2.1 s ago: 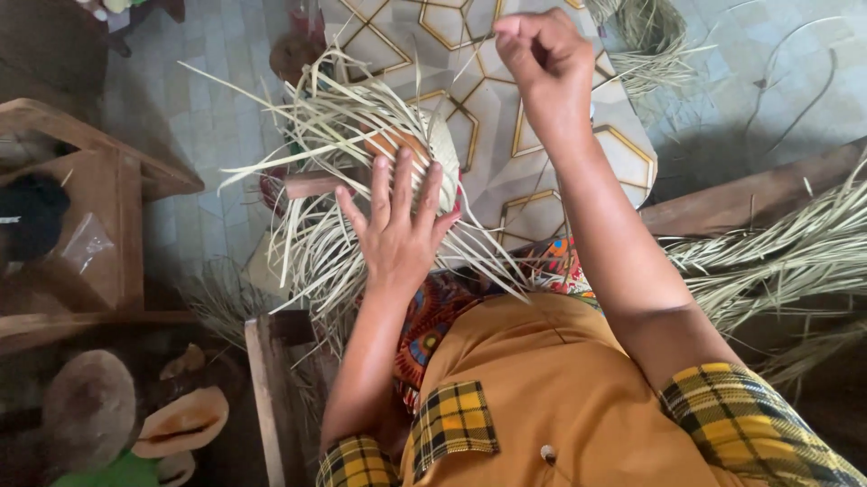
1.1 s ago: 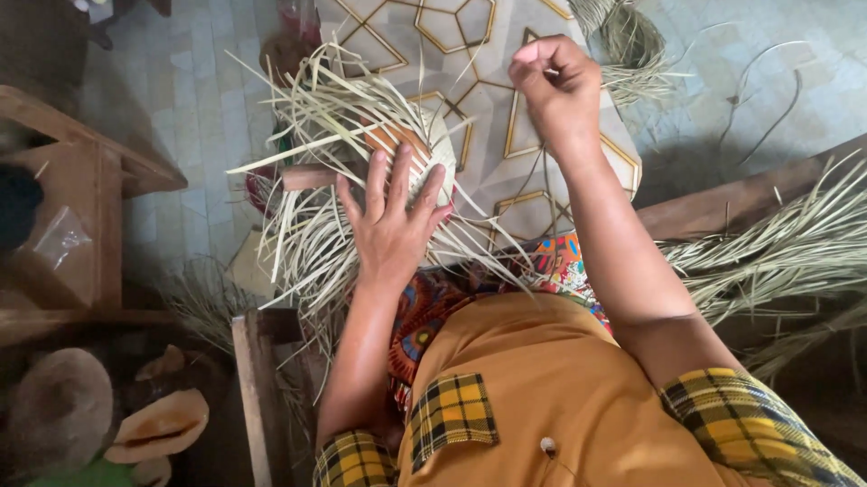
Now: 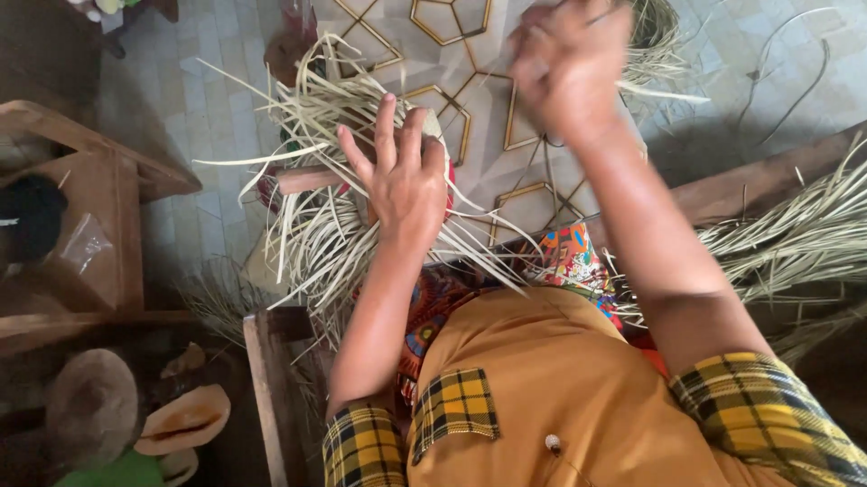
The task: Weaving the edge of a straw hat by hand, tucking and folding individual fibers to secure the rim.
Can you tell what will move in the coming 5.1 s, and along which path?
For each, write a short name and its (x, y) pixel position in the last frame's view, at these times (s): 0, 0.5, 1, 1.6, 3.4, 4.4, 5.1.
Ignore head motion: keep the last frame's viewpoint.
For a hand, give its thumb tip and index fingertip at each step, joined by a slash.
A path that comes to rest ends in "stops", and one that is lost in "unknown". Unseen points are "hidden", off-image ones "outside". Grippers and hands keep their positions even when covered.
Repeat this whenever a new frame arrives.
partly woven straw hat: (406, 160) (406, 165) (394, 165) (401, 171) (401, 183) (385, 187) (381, 186)
left hand: (429, 150)/(437, 161) (426, 138)/(436, 154) (442, 158)/(437, 133) (434, 206)/(423, 183) unknown
right hand: (547, 67)/(534, 73) (467, 131)/(455, 128) (698, 21)/(697, 17) (391, 124)/(389, 138) (422, 162)/(418, 165) (412, 196)/(413, 202) (410, 197)/(409, 192)

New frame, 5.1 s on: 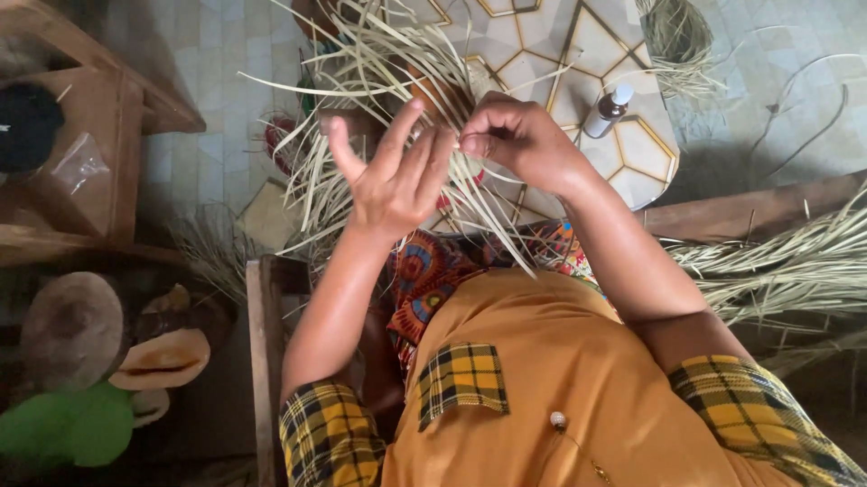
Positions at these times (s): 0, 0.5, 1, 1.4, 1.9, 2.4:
left hand: (429, 134)/(445, 129) (139, 215)/(159, 185) (462, 163)/(442, 162) (437, 169)/(432, 184) (416, 168)/(398, 149) (412, 170)/(405, 144)
right hand: (462, 151)/(461, 145) (431, 158)/(433, 159) (505, 111)/(497, 105) (480, 114)/(485, 113) (468, 126)/(464, 119) (423, 157)/(426, 154)

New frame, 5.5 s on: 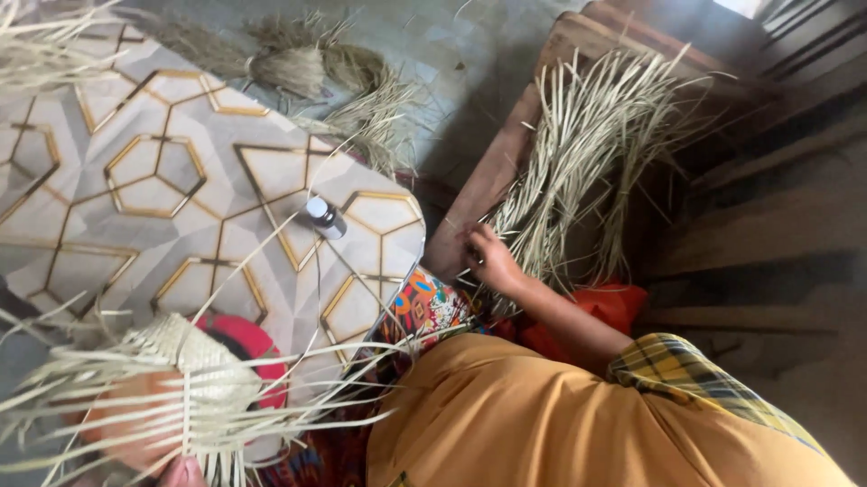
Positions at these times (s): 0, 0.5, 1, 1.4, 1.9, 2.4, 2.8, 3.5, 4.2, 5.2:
partly woven straw hat: hidden hidden (186, 397) (177, 398) (175, 397) (182, 397) (180, 389) (185, 391) (181, 393) (133, 447)
right hand: (465, 259)/(464, 244) (552, 182)/(556, 163) (659, 160)/(663, 133) (338, 300)/(313, 299) (258, 386)/(219, 357) (265, 373)/(221, 339) (277, 370)/(224, 332) (276, 380)/(225, 343) (255, 373)/(199, 338) (238, 358)/(186, 375)

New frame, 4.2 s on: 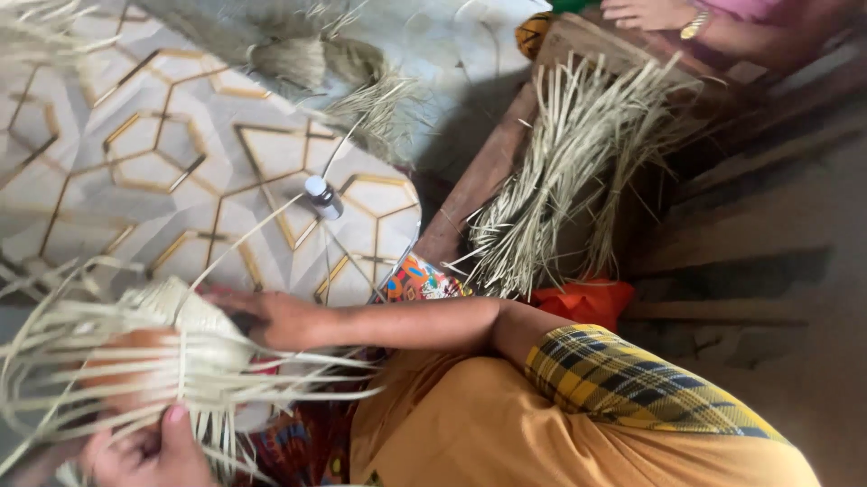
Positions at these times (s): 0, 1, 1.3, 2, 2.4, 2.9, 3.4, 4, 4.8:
partly woven straw hat: (179, 354) (130, 399) (128, 404) (112, 468) (119, 461) (105, 464) (114, 432) (125, 414) (126, 380)
left hand: (196, 409)/(123, 415) (139, 449)/(82, 457) (139, 461)/(126, 460) (129, 467)/(98, 481) (133, 460)/(77, 461) (147, 453)/(56, 450) (143, 458)/(46, 444) (137, 455)/(34, 452) (151, 434)/(118, 466)
right hand: (252, 339)/(199, 300) (237, 321)/(186, 334) (201, 361)/(175, 344) outside outside outside outside (166, 465)/(190, 436) (166, 441)/(162, 440)

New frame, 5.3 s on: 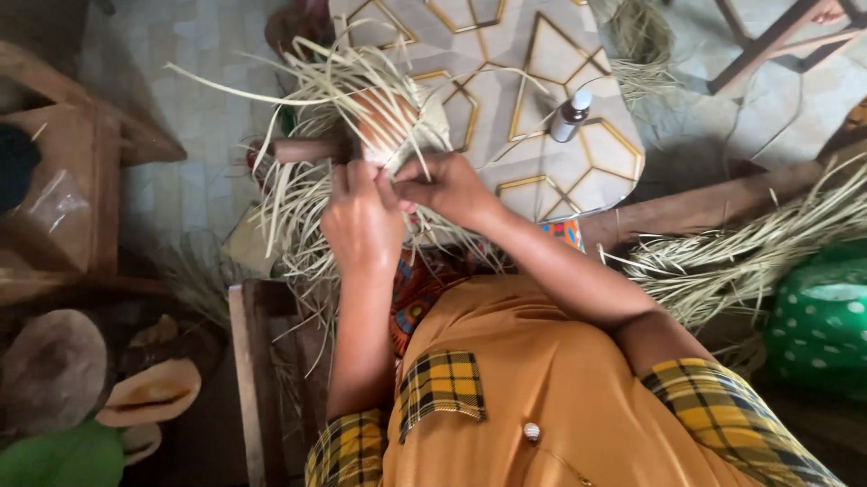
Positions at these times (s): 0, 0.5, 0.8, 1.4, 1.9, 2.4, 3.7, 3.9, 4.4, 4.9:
partly woven straw hat: (404, 129) (405, 140) (399, 143) (387, 146) (392, 148) (396, 134) (388, 143) (387, 149) (396, 141) (395, 134)
left hand: (384, 174)/(374, 176) (378, 170)/(374, 175) (373, 177)/(369, 176) (370, 170)/(369, 175) (376, 165)/(370, 173) (377, 165)/(370, 180) (378, 163)/(290, 135) (377, 165)/(327, 163) (382, 161)/(353, 118) (385, 150)/(342, 146)
right hand: (397, 191)/(389, 182) (365, 128)/(358, 136) (323, 84)/(314, 97) (360, 125)/(344, 119) (356, 124)/(357, 132) (473, 123)/(477, 98) (357, 96)/(365, 104) (353, 121)/(368, 128) (341, 94)/(343, 93) (420, 117)/(430, 118)

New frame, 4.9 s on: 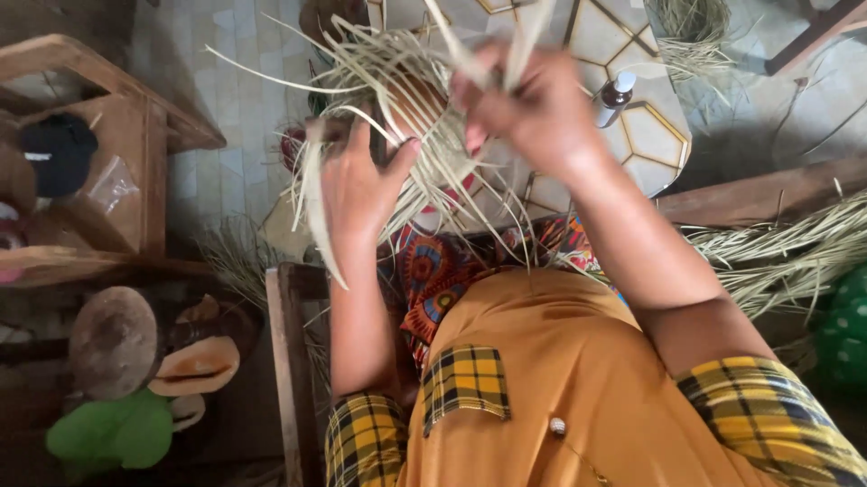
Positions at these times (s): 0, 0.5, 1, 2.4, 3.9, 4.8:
left hand: (417, 138)/(375, 134) (417, 148)/(397, 69) (422, 145)/(407, 81) (419, 141)/(372, 59) (435, 131)/(399, 57) (435, 137)/(393, 56)
right hand: (455, 104)/(465, 105) (424, 173)/(435, 168) (391, 80)/(385, 94) (458, 173)/(481, 184) (439, 114)/(446, 130) (419, 99)/(413, 112)

